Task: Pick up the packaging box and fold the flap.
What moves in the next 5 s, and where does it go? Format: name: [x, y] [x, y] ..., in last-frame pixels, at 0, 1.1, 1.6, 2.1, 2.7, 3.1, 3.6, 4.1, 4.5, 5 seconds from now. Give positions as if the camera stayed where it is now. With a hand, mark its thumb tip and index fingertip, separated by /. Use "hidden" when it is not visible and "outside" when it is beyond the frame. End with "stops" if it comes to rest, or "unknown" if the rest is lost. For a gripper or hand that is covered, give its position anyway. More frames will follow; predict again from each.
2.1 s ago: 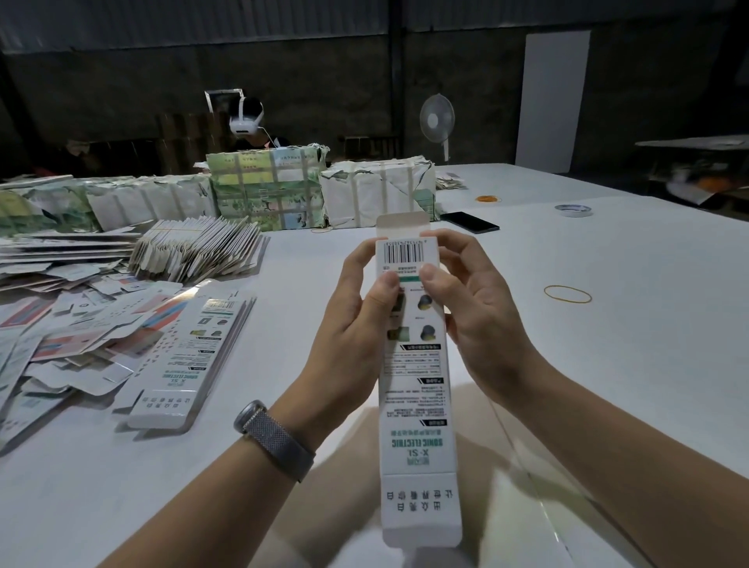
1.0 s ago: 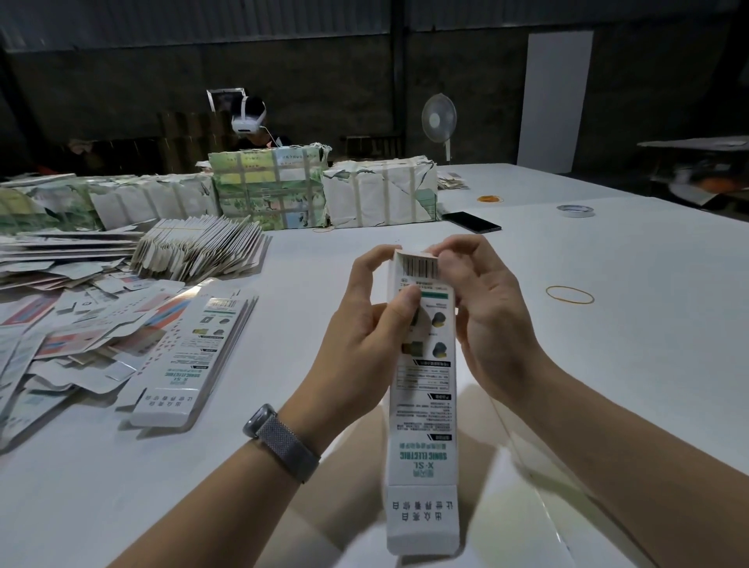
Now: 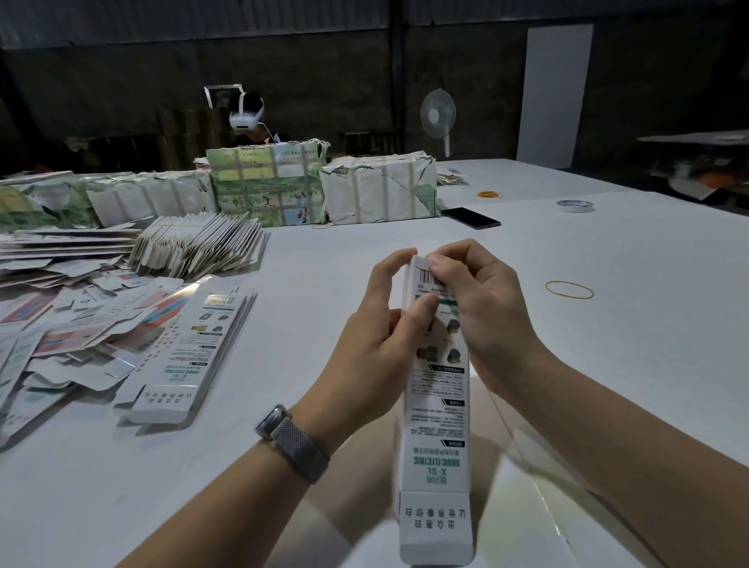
white toothbrush packaging box: [435, 401] [432, 404] [434, 406] [429, 413] [404, 411] [391, 417] [394, 404] [401, 405] [357, 341] [365, 335]
left hand: [435, 300]/[426, 253] [437, 299]/[426, 238] [438, 303]/[427, 236] [440, 312]/[431, 244] [421, 294]/[418, 248] [408, 293]/[409, 265] [402, 283]/[398, 255] [404, 285]/[400, 260] [356, 251]/[321, 243] [366, 251]/[371, 269]
right hand: [429, 256]/[428, 271] [430, 253]/[428, 262] [435, 253]/[431, 264] [433, 262]/[436, 276] [425, 275]/[420, 254] [417, 281]/[421, 270] [418, 272]/[429, 263] [419, 270]/[426, 265] [377, 322]/[385, 263] [400, 303]/[386, 272]

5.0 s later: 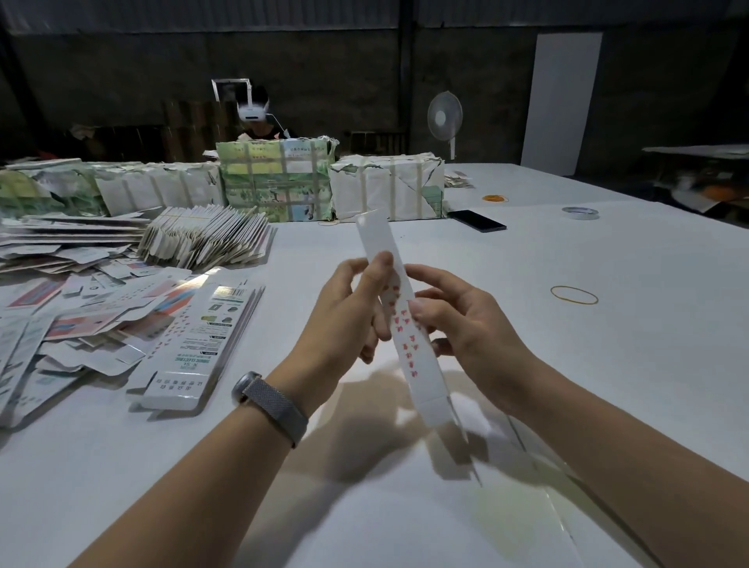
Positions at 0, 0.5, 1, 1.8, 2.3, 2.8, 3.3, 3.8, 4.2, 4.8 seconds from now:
white toothbrush packaging box: [404, 322] [592, 279] outside outside hidden hidden hidden hidden hidden hidden
white toothbrush packaging box: [198, 338] [198, 338] [198, 338] [198, 338] [219, 307] [286, 256] [436, 304] [439, 324] [418, 335] [441, 324]
left hand: [382, 248]/[383, 266] [392, 273]/[405, 274] [377, 284]/[386, 299] [382, 329]/[385, 326] [263, 326]/[256, 301] [265, 280]/[295, 228] [381, 285]/[385, 263] [402, 277]/[417, 260] [363, 261]/[428, 288] [406, 277]/[408, 268]
right hand: [413, 300]/[399, 269] [545, 255]/[524, 250] outside [417, 302]/[401, 290] [387, 341]/[368, 333] [396, 321]/[383, 302] [436, 271]/[409, 283] [424, 280]/[419, 251] [382, 321]/[387, 271] [421, 303]/[406, 258]

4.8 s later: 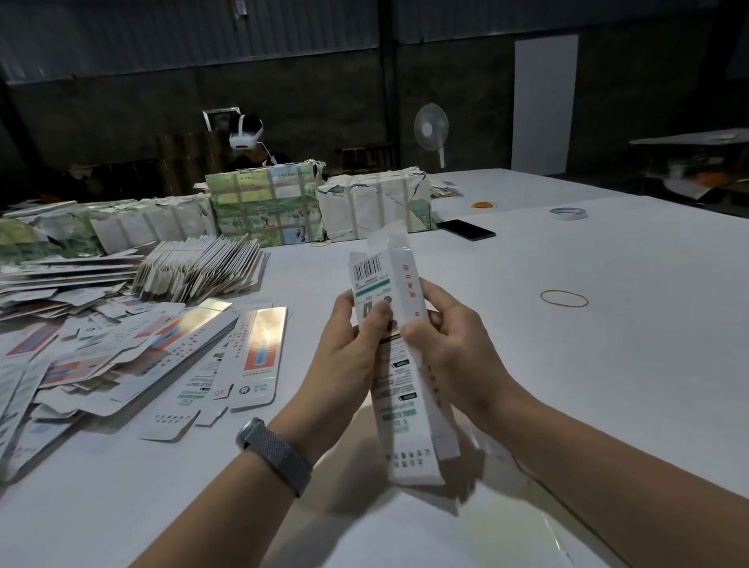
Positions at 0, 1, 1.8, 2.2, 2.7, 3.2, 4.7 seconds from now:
white toothbrush packaging box: [400, 357] [378, 382] [385, 392] [392, 401] [399, 406] [401, 415] [419, 426]
left hand: [386, 300]/[390, 290] [333, 273]/[358, 254] [348, 283]/[363, 273] [364, 286]/[381, 278] [374, 295]/[387, 284] [373, 298]/[382, 275] [401, 301]/[411, 278]
right hand: [402, 325]/[386, 280] [395, 332]/[394, 265] [402, 313]/[391, 259] [417, 313]/[405, 289] [419, 304]/[414, 292] [421, 301]/[431, 279] [410, 285]/[410, 287]

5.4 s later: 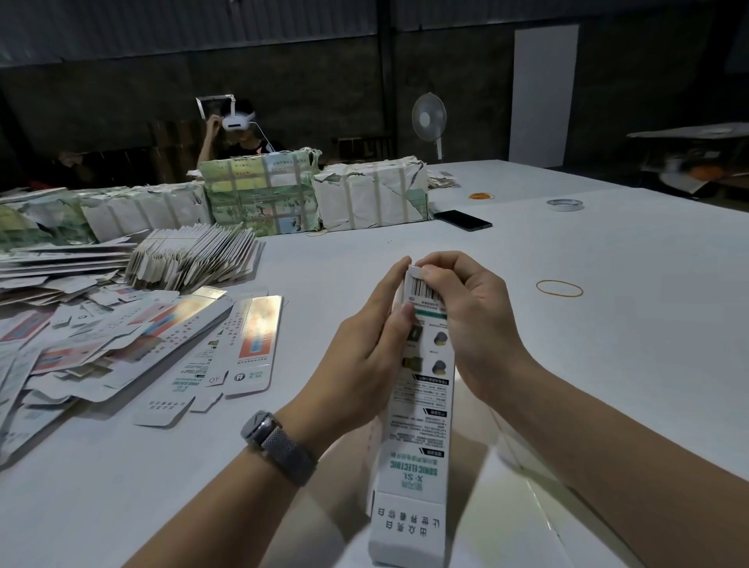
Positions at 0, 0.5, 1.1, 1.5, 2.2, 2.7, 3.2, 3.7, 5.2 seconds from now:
white toothbrush packaging box: [417, 408] [416, 410] [397, 394] [396, 397] [378, 364] [532, 325] outside outside hidden
white toothbrush packaging box: [247, 345] [247, 345] [247, 345] [247, 345] [247, 345] [247, 345] hidden hidden [404, 303]
left hand: [413, 304]/[418, 250] [416, 306]/[422, 250] [382, 290]/[386, 258] [384, 291]/[389, 259] [357, 268]/[352, 245] [358, 273]/[353, 252] unknown
right hand: [420, 266]/[414, 273] [427, 264]/[416, 273] [415, 269]/[421, 263] [415, 269]/[422, 273] [362, 322]/[382, 245] [492, 317]/[494, 245] outside [710, 289]/[690, 277] [417, 276]/[438, 245]

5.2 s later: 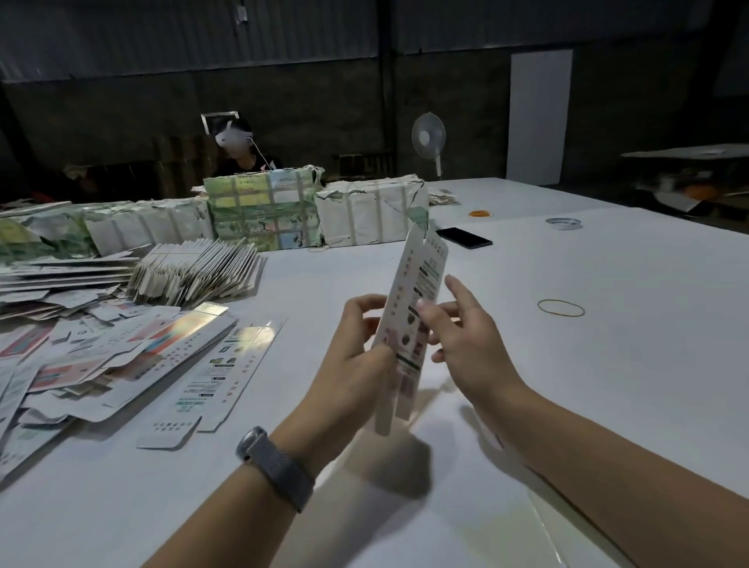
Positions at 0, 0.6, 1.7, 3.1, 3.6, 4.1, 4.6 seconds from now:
white toothbrush packaging box: [410, 326] [404, 341] [399, 358] [393, 400] [393, 402] [400, 413] [396, 420]
left hand: [393, 342]/[399, 304] [381, 310]/[413, 304] [413, 320]/[385, 280] [362, 296]/[366, 279] [368, 299]/[376, 276] [370, 300]/[385, 288] [378, 302]/[391, 290]
right hand: [421, 297]/[441, 265] [413, 311]/[410, 290] [409, 301]/[417, 260] [401, 320]/[393, 277] [409, 314]/[400, 271] [416, 318]/[402, 288] [419, 310]/[410, 293]

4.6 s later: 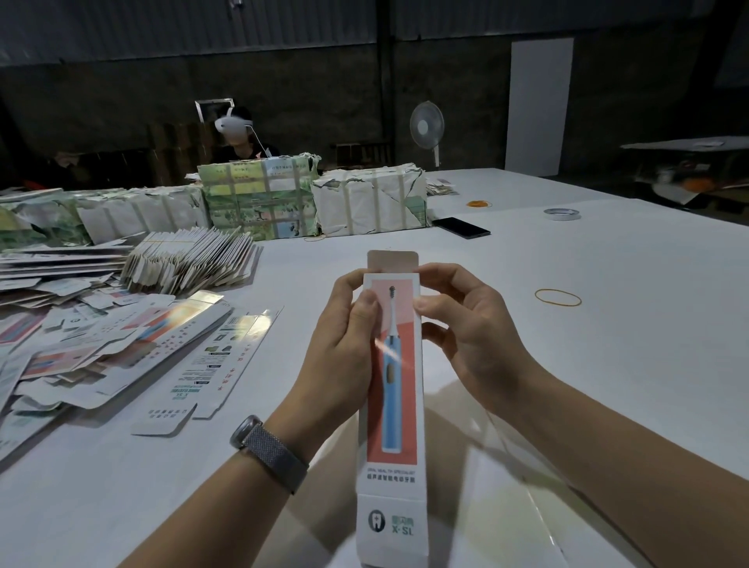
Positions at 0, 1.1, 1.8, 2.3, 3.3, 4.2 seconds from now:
white toothbrush packaging box: [392, 404] [409, 420] [415, 416] [416, 418] [398, 408] [462, 357]
left hand: [374, 288]/[388, 277] [408, 300]/[415, 277] [415, 305]/[420, 268] [413, 308]/[422, 268] [385, 290]/[391, 262] [406, 291]/[379, 263]
right hand: [416, 297]/[407, 280] [413, 283]/[415, 289] [429, 274]/[415, 280] [432, 278]/[415, 283] [413, 278]/[421, 281] [416, 346]/[423, 245]

